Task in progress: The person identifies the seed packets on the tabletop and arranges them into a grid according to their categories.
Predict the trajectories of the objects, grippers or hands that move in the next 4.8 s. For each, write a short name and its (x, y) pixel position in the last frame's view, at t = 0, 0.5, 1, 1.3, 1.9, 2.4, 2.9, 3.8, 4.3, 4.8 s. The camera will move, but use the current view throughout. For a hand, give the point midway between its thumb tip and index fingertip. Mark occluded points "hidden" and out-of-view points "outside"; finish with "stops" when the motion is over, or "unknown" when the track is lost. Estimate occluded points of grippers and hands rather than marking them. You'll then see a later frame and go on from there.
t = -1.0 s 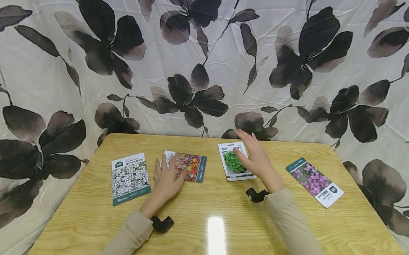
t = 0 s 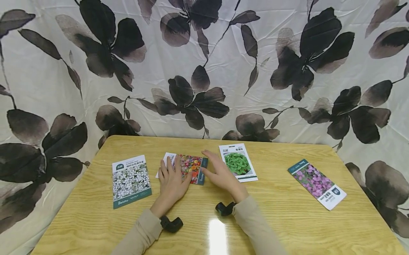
multicolored flower seed packet: (183, 169) (183, 169) (183, 168) (183, 169) (184, 170) (185, 170) (187, 170) (188, 172) (191, 174) (192, 177)
left hand: (180, 163) (179, 164) (180, 165) (180, 165) (181, 165) (183, 166) (184, 167) (187, 170) (190, 174) (191, 178)
right hand: (196, 159) (190, 172) (190, 173) (190, 173) (190, 173) (191, 175) (192, 175) (194, 182) (196, 185) (194, 189)

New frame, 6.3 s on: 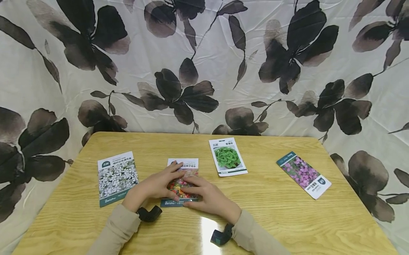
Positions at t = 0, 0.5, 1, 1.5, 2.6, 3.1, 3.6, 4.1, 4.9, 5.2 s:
multicolored flower seed packet: (181, 181) (181, 178) (182, 171) (184, 164) (185, 159) stops
left hand: (179, 183) (179, 182) (180, 174) unknown
right hand: (177, 195) (178, 191) (180, 182) (180, 172) (181, 165) (189, 154) (211, 147) (217, 152) (211, 157) (209, 158)

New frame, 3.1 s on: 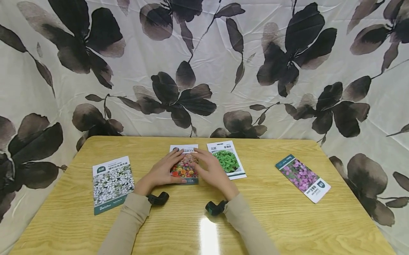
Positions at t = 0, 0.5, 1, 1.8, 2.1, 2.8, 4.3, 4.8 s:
right hand: (186, 158) (209, 150) (215, 156) (209, 161) (207, 162) unknown

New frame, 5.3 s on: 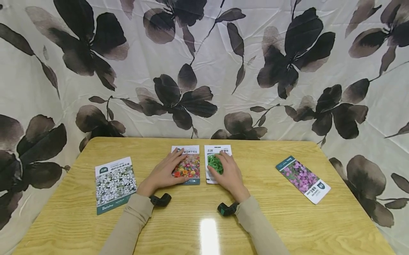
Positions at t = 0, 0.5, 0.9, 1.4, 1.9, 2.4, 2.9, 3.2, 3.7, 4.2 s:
white flower seed packet: (116, 185) (116, 185) (116, 185) (116, 185) (116, 185) (116, 185) (115, 185) (113, 187) (114, 191) (117, 200)
left hand: (182, 165) (182, 164) (180, 163) (161, 166) (129, 172) (114, 181) (114, 186) (114, 188) (115, 193) (118, 203)
right hand: (206, 160) (205, 160) (206, 157) (200, 145) (167, 143) (130, 165) (121, 183) (123, 186) (122, 194) (124, 206)

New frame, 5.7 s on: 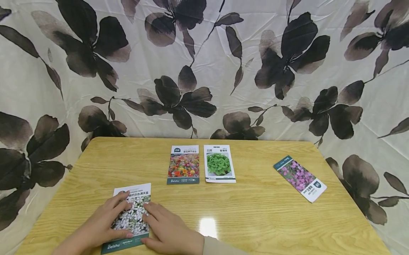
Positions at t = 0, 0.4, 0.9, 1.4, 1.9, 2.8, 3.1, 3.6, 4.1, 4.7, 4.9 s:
white flower seed packet: (128, 216) (135, 220) (144, 222) (154, 224) (164, 224) (178, 219) stops
left hand: (131, 218) (137, 221) (145, 225) (155, 227) (166, 228) (176, 222) (175, 226) stops
right hand: (137, 225) (143, 229) (152, 232) (161, 235) (170, 234) (181, 227) (180, 224) (181, 223) (182, 224) (185, 214) (190, 204)

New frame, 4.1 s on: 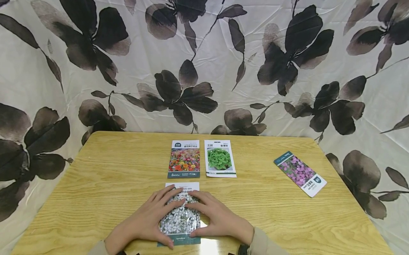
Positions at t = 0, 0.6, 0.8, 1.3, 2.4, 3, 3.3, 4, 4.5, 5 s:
right hand: (182, 218) (186, 207) (190, 198) (216, 171) (291, 152) (290, 166) (289, 166) (288, 166) (285, 169) (281, 171)

